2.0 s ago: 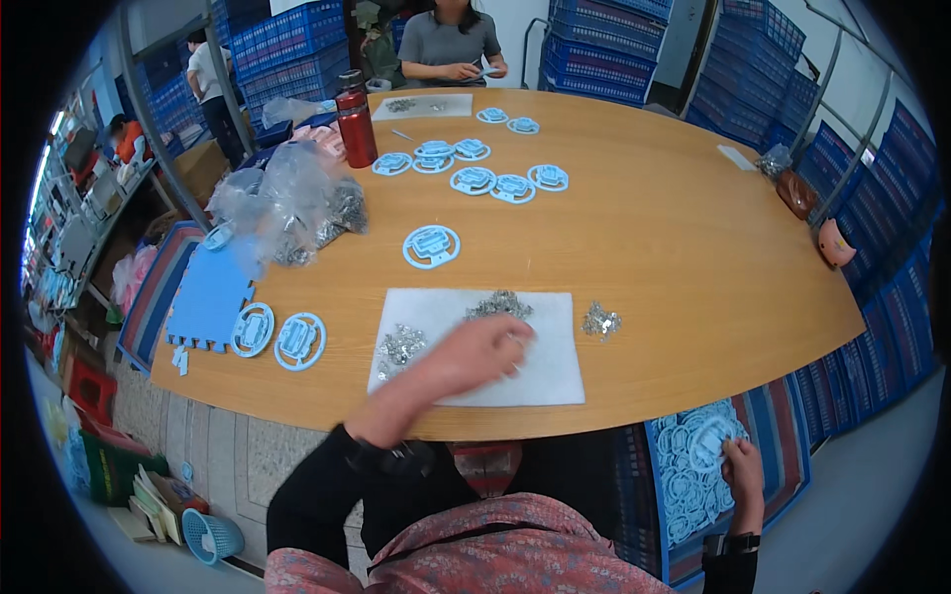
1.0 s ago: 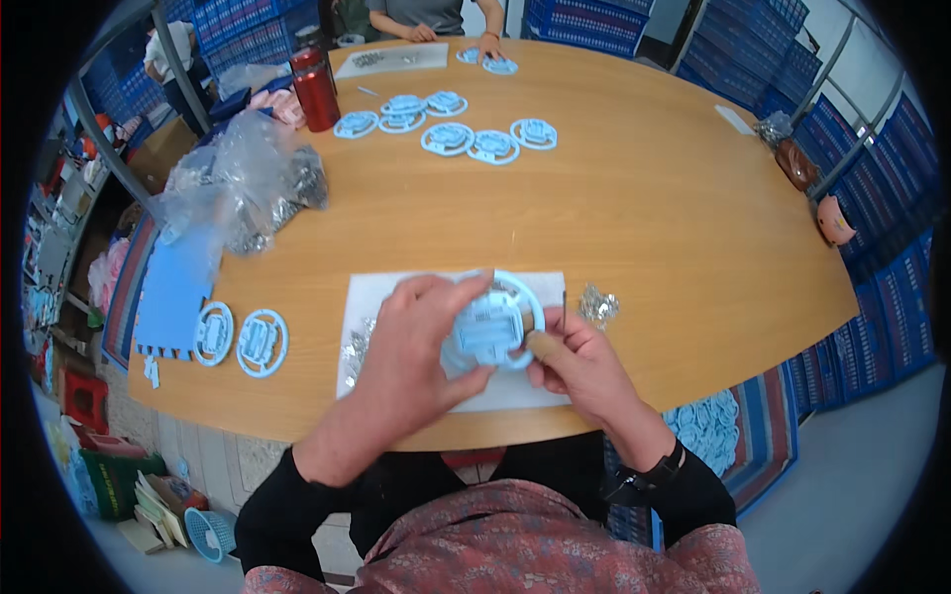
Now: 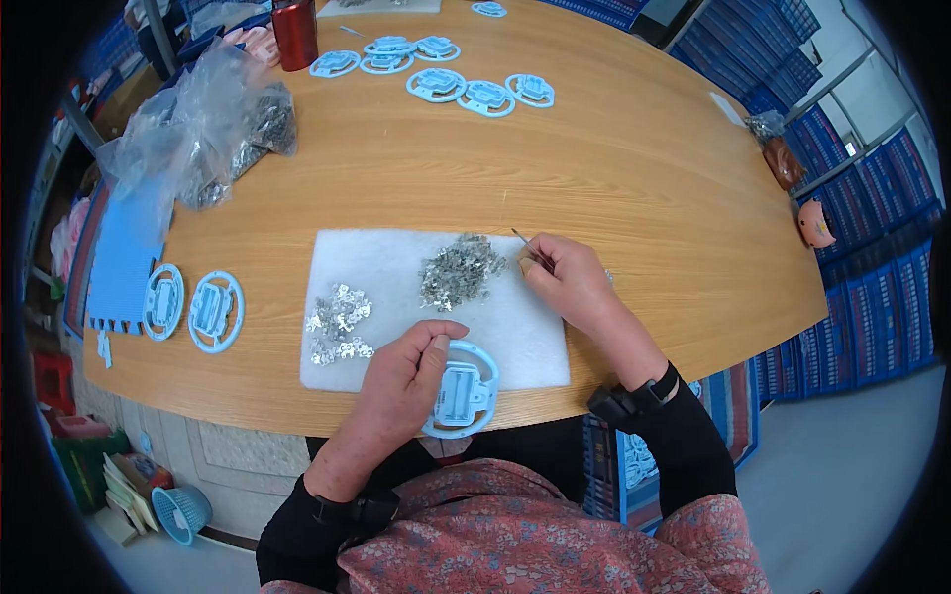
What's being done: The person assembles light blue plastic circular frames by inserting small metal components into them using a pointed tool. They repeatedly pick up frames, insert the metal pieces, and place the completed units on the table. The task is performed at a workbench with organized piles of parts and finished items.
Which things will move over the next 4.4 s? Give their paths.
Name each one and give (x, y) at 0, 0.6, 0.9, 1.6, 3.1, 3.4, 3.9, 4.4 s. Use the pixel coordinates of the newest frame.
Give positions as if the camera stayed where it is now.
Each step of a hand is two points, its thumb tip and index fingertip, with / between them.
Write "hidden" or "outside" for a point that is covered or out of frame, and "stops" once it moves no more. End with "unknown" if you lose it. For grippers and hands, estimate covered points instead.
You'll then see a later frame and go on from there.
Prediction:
light blue circular plastic frame: (456, 389) (457, 389) (456, 389) (454, 380) (472, 369) (466, 371) stops
thin pointed metal tool: (529, 248) (516, 237) (527, 231) (517, 307) (530, 341) (520, 343) (508, 342) (503, 339)
small metal contact piece: hidden hidden (501, 266) (489, 335) (492, 341) hidden hidden hidden
left hand: (445, 340)/(460, 337) (444, 345)/(459, 340) (444, 342)/(462, 340) (431, 337)/(450, 322) (466, 356)/(457, 319) stops
right hand: (526, 268)/(530, 265) (512, 258)/(520, 258) (521, 258)/(524, 266) (500, 336)/(494, 332) (506, 349)/(507, 328) (505, 354)/(507, 329) (509, 361)/(509, 342) (505, 359)/(508, 338)

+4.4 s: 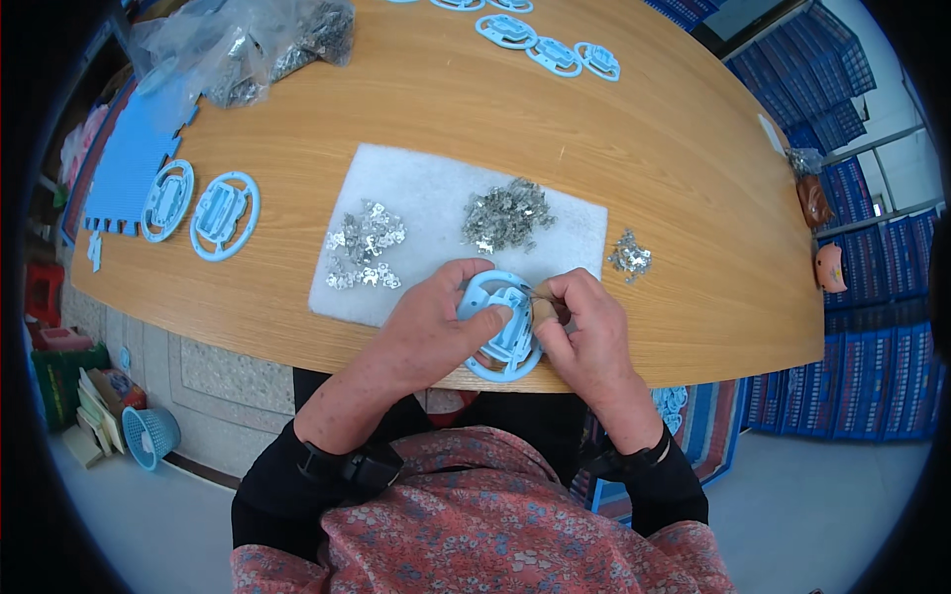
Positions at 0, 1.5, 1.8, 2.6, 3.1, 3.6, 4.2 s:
light blue circular plastic frame: (499, 327) (497, 365) (452, 339) (389, 399) (390, 398) (393, 397) (410, 354)
thin pointed metal tool: (541, 297) (586, 307) (539, 315) (410, 279) (417, 266) (415, 258) (466, 265)
left hand: (505, 311)/(490, 280) (484, 335)/(507, 297) (458, 303)/(492, 301) (375, 386)/(387, 332) (380, 338)/(397, 331) (380, 327)/(402, 337) (407, 274)/(419, 288)
right hand: (538, 319)/(547, 296) (539, 321)/(519, 318) (490, 334)/(507, 299) (413, 291)/(417, 276) (418, 280)/(419, 265) (417, 274)/(419, 259) (455, 278)/(448, 259)

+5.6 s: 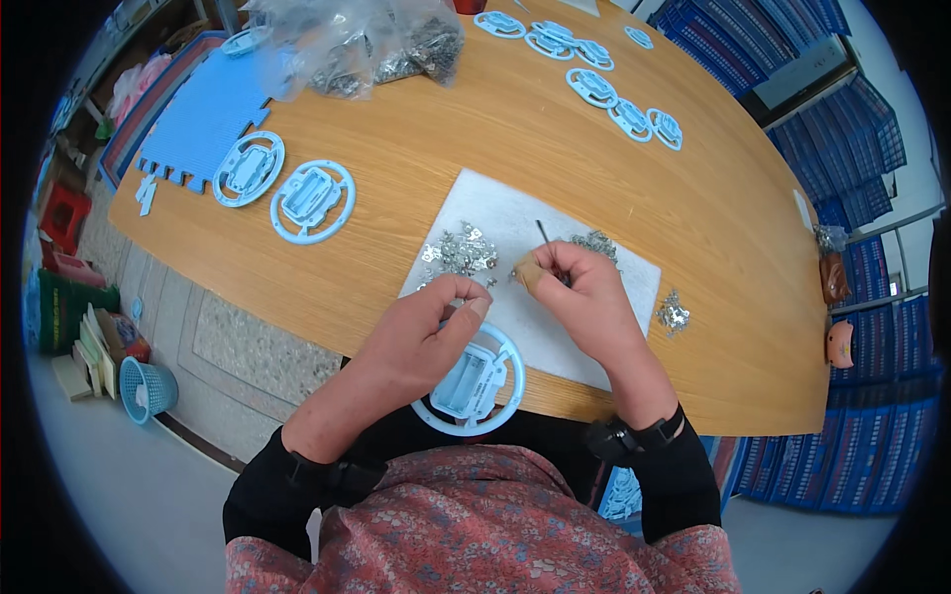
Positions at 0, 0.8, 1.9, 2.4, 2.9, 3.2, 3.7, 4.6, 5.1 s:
light blue circular plastic frame: (468, 380) (505, 361) (504, 361) (506, 360) (503, 357) (530, 388) (509, 364) (503, 338) (584, 374)
thin pointed metal tool: (547, 242) (560, 342) hidden hidden hidden (577, 337) (588, 334) (623, 376) (639, 397)
small metal contact piece: (513, 276) (525, 333) hidden hidden hidden hidden hidden hidden hidden
left hand: (478, 310)/(480, 314) (501, 312)/(512, 304) (501, 307)/(506, 306) (501, 308)/(506, 307) (491, 308)/(504, 303) (517, 332)/(532, 332) (529, 345)/(551, 323) (527, 316)/(561, 293) (574, 366)/(592, 320)
right hand: (530, 282)/(525, 274) (537, 350)/(540, 333) (551, 367)/(536, 332) (553, 363)/(544, 341) (564, 350)/(565, 334) (575, 355)/(556, 358) (569, 358)/(563, 352) (537, 408)/(558, 383) (615, 390)/(611, 389)

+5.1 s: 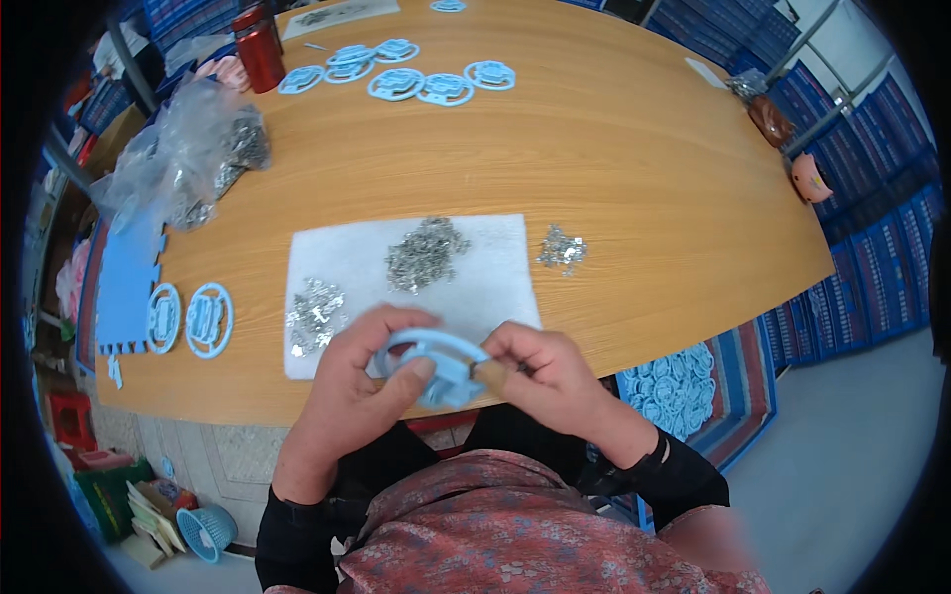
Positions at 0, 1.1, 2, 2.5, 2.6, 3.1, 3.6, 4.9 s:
light blue circular plastic frame: (437, 368) (439, 375) (429, 369) (430, 369) (433, 368) (433, 370) (435, 368) (403, 352)
thin pointed metal tool: (519, 364) (502, 326) (475, 333) (451, 329) (463, 323) hidden hidden hidden
left hand: (418, 366)/(423, 314) (443, 342)/(448, 337) (406, 326)/(424, 316) (430, 342)/(425, 322) (422, 338)/(423, 320) (406, 330)/(425, 318) (406, 327)/(425, 315) (397, 328)/(429, 308)
right hand: (480, 370)/(485, 369) (478, 347)/(480, 326) (459, 350)/(458, 331) (453, 346)/(454, 325) (459, 344)/(458, 321) (461, 360)/(434, 332) (476, 356)/(450, 329) (462, 333)/(452, 305)

